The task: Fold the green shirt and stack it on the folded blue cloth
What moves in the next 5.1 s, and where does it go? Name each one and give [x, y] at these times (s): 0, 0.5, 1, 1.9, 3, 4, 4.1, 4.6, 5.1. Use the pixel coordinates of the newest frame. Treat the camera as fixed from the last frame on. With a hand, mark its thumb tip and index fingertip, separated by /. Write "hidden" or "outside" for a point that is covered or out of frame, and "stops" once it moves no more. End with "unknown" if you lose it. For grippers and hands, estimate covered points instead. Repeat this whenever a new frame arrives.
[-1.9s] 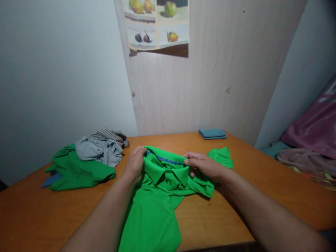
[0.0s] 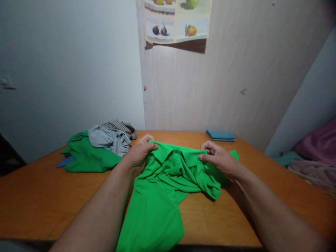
bright green polo shirt: [164, 186] [164, 183] [165, 180] [166, 180] [175, 200] [172, 192] [173, 188] [176, 181] [183, 173]
left hand: [159, 147]/[154, 143] [151, 143]/[148, 138] [147, 144]/[144, 138] [153, 146]/[151, 139] [143, 180]/[144, 170] [140, 175]/[138, 167] [141, 179]/[138, 173] [137, 177]/[133, 178] [121, 159]/[126, 151]
right hand: [199, 156]/[202, 153] [196, 154]/[200, 161] [203, 153]/[206, 155] [202, 164]/[201, 165] [237, 182]/[235, 181] [203, 168]/[203, 167] [207, 167]/[206, 165] [222, 164]/[221, 160] [225, 156]/[225, 152]

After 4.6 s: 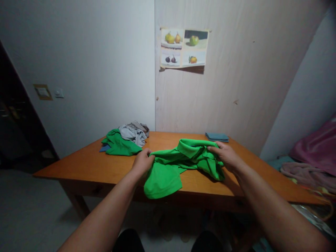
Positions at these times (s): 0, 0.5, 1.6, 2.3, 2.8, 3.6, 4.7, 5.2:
bright green polo shirt: [180, 160] [184, 153] [185, 163] [175, 155] [173, 161] [173, 144] [183, 157] [175, 144]
left hand: [155, 158]/[152, 158] [148, 143]/[151, 138] [160, 158]/[158, 159] [142, 138]/[141, 143] [133, 147]/[131, 152] unknown
right hand: [208, 148]/[209, 148] [210, 144]/[211, 142] [207, 162]/[209, 161] [216, 143]/[218, 145] [225, 161]/[226, 160] [215, 126]/[216, 127] [213, 123]/[212, 124] [200, 156]/[198, 151]

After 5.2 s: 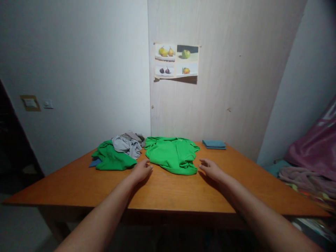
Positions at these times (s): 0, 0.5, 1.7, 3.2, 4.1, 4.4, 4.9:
bright green polo shirt: [172, 154] [172, 154] [173, 158] [176, 174] [181, 185] [182, 192] [181, 195]
left hand: [152, 167]/[151, 163] [174, 174]/[173, 167] [131, 170]/[134, 169] [130, 194]/[131, 196] [146, 190]/[140, 190] [142, 200]/[133, 205] [143, 197]/[136, 198]
right hand: [198, 167]/[197, 160] [191, 162]/[193, 164] [218, 173]/[219, 173] [238, 192]/[233, 191] [223, 192]/[223, 193] [232, 198]/[234, 205] [229, 196]/[229, 197]

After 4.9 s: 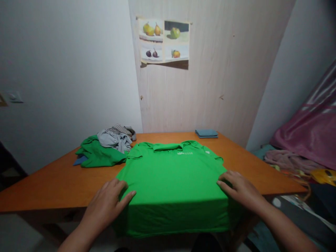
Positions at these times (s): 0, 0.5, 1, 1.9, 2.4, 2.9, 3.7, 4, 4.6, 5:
bright green polo shirt: [173, 185] [174, 186] [176, 181] [174, 181] [176, 179] [175, 178] [173, 179] stops
left hand: [134, 192]/[126, 192] [151, 177]/[145, 179] [162, 157]/[160, 159] [165, 149]/[163, 149] [165, 149]/[165, 150] [166, 149]/[165, 149] [169, 148]/[168, 146] [169, 149]/[168, 148] [168, 149]/[167, 149] [169, 149]/[166, 150]
right hand: [219, 183]/[219, 183] [214, 179]/[214, 176] [214, 179]/[214, 177] [212, 169]/[214, 174] [184, 139]/[186, 141] [175, 137]/[178, 138] [169, 142]/[169, 142] [168, 136]/[167, 136] [165, 138]/[164, 138] [166, 133]/[166, 134]

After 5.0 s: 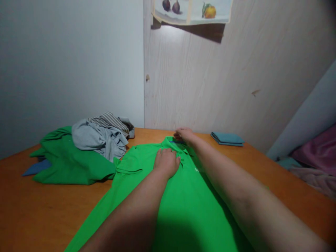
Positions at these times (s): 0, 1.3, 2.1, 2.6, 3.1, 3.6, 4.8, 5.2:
bright green polo shirt: [181, 200] [216, 214] [215, 208] [214, 205] [216, 206] [218, 208] [209, 204] [211, 206]
left hand: [180, 158]/[175, 157] [189, 163]/[187, 159] stops
right hand: [175, 132]/[175, 134] [233, 164]/[239, 165] unknown

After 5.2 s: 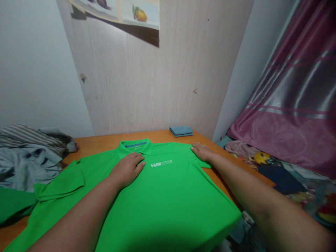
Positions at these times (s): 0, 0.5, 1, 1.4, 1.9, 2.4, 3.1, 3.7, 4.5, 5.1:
bright green polo shirt: [155, 197] [157, 199] [157, 199] [157, 199] [157, 199] [157, 199] [146, 214] [146, 208] [149, 199] [149, 199]
left hand: [145, 164]/[145, 160] [145, 164]/[144, 159] [146, 164]/[145, 160] [153, 162]/[152, 160] [156, 162]/[155, 157] [117, 174]/[114, 168] [56, 176]/[58, 173] [85, 157]/[87, 155] [125, 154]/[124, 152] [137, 151]/[137, 150]
right hand: [191, 149]/[192, 145] [192, 151]/[194, 148] [188, 152]/[191, 147] [193, 151]/[195, 146] [171, 146]/[174, 144] [163, 153]/[169, 147] unknown

